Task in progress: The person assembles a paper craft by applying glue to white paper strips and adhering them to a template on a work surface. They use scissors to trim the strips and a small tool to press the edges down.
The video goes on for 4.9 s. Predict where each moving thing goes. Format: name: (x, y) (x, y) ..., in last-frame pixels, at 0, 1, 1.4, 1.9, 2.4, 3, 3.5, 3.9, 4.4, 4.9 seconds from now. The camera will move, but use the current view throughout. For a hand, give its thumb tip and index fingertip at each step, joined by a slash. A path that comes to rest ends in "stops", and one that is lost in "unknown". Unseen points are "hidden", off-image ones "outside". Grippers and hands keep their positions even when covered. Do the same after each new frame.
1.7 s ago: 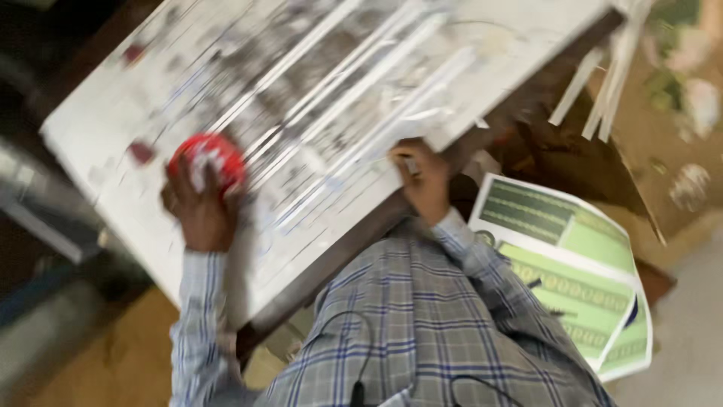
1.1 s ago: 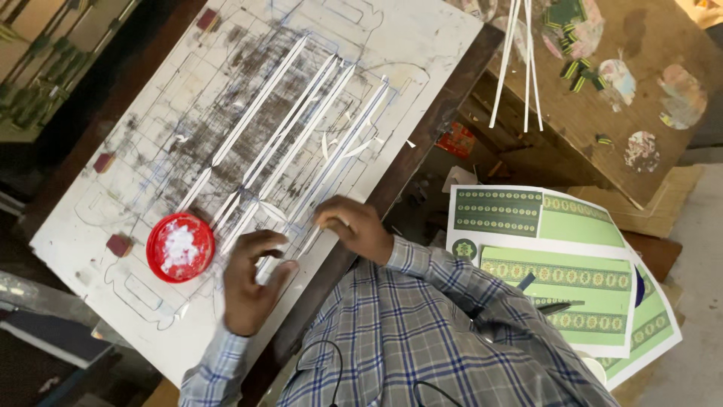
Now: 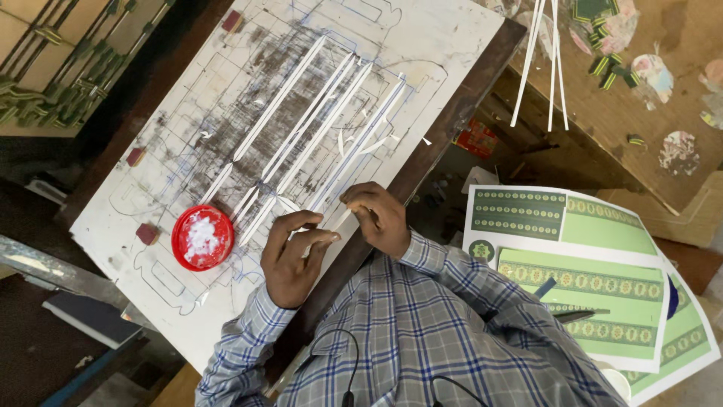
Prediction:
short white paper strip: (342, 219) (352, 209) (339, 214) (323, 227) (314, 204) (290, 202) (147, 213) (202, 197) (259, 171) (255, 172)
left hand: (330, 235)/(328, 232) (337, 217)/(327, 214) (344, 229)/(330, 214) (324, 233)/(313, 228) (303, 222)/(289, 201) (271, 209)/(260, 195) (120, 226)/(105, 222) (188, 195)/(157, 179) (249, 157)/(225, 135) (249, 159)/(221, 134)
right hand: (352, 204)/(350, 201) (348, 214)/(340, 216) (342, 215)/(344, 210) (332, 224)/(331, 216) (317, 209)/(317, 211) (290, 210)/(289, 209) (265, 182)/(268, 178) (246, 164)/(247, 154) (256, 160)/(249, 150) (261, 174)/(255, 158)

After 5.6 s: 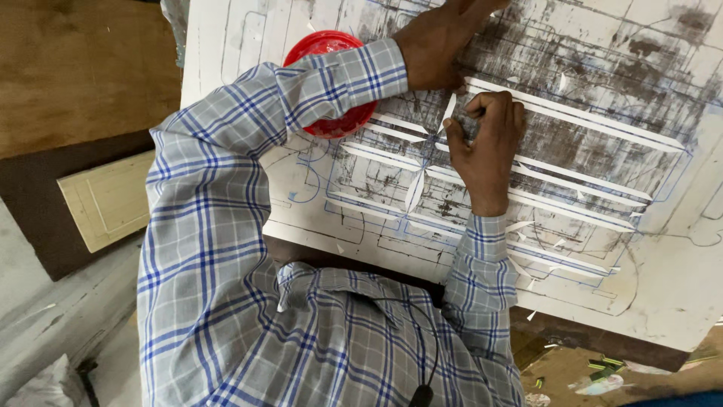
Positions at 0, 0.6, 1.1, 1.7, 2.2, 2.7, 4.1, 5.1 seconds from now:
short white paper strip: (448, 111) (450, 104) (452, 101) (453, 96) (453, 92) (459, 86) stops
small dark metal tool: (468, 125) (471, 123) (475, 119) (476, 116) (478, 114) stops
left hand: (464, 84)/outside (472, 65)/(476, 26) (476, 65)/(492, 27) (475, 67)/(511, 9) (467, 67)/outside (459, 75)/outside stops
right hand: (445, 120)/(473, 112) (446, 115)/(472, 107) (453, 111)/(479, 110) (454, 108)/(479, 106) (457, 106)/(478, 105) stops

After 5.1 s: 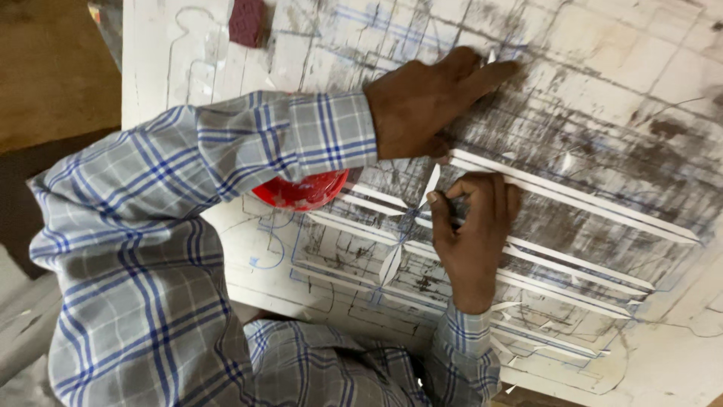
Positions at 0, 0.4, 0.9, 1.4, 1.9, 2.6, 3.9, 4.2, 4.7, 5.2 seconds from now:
small dark metal tool: (454, 206) (455, 207) (457, 207) (460, 209) (461, 209) (460, 207) (461, 207) (461, 206) (471, 208) hidden
left hand: (438, 147)/(511, 61) (441, 126)/(513, 59) (441, 117)/(523, 53) (443, 140)/(523, 60) (443, 131)/(527, 59) (445, 137)/(531, 69) (458, 135)/(527, 52) (453, 149)/(534, 61) (447, 138)/(533, 74) (449, 135)/(528, 72)
right hand: (430, 192)/(453, 193) (429, 192)/(454, 194) (430, 191)/(457, 196) (430, 191)/(457, 198) (429, 190)/(458, 197) (430, 187)/(460, 197) (433, 191)/(461, 194) (432, 190)/(462, 196) (445, 190)/(462, 194) (442, 204)/(464, 197)

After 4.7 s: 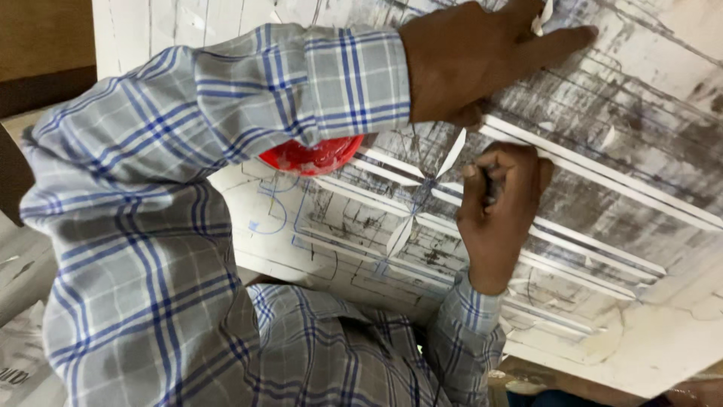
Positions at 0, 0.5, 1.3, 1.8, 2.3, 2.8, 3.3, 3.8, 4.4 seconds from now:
short white paper strip: hidden hidden (474, 337) (474, 337) (470, 337) (428, 362) (321, 335) (324, 359) (310, 376)
left hand: (469, 102)/(583, 30) (473, 98)/(580, 29) (323, 271)/(338, 250) (322, 266)/(337, 241) (316, 287)/(338, 265) (296, 288)/(310, 254) (322, 336)/(344, 307) (316, 323)/(350, 296) (314, 397)/(329, 405)
right hand: (463, 162)/(481, 166) (460, 177)/(484, 171) (478, 348)/(492, 343) (458, 351)/(481, 341) (452, 343)/(470, 342) (432, 351)/(441, 360) (348, 340)/(352, 336) (360, 356)/(351, 366) (358, 348)/(359, 391)

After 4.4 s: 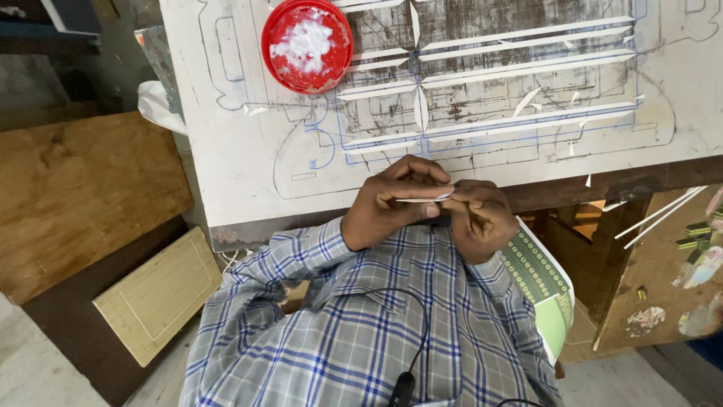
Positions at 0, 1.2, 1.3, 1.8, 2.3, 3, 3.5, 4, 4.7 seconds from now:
short white paper strip: (421, 200) (417, 210) (415, 210) (431, 198) (430, 157) (422, 1) outside stops
left hand: (435, 216)/(448, 190) (434, 216)/(441, 204) (431, 217)/(439, 204) (407, 213)/(410, 204) (417, 167)/(436, 122) (417, 17)/outside (417, 13)/outside (418, 17)/outside (422, 6)/outside
right hand: (453, 195)/(471, 194) (448, 188)/(455, 193) (448, 187)/(451, 195) (459, 184)/(453, 186) (436, 154)/(441, 150) (451, 25)/(447, 22) stops

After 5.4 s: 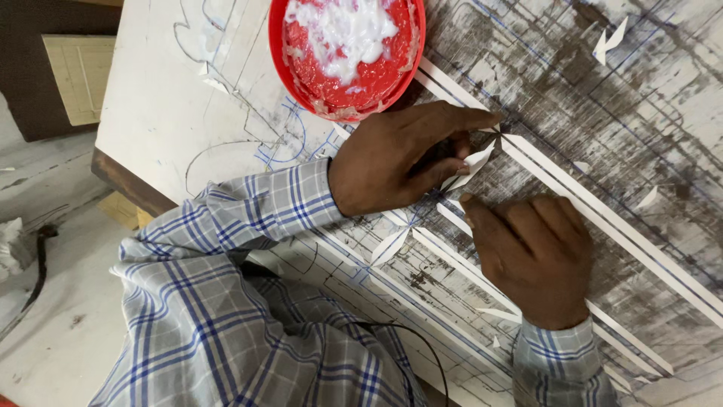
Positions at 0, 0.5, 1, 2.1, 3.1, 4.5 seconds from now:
left hand: (467, 171)/(494, 114) (467, 169)/(497, 113) (463, 164)/(496, 113) (455, 181)/(506, 125) (461, 176)/(510, 127) (454, 179)/(505, 119)
right hand: (474, 212)/(469, 201) (461, 218)/(444, 190) (450, 230)/(443, 192) (456, 223)/(446, 189) (454, 229)/(446, 194) (463, 224)/(446, 192)

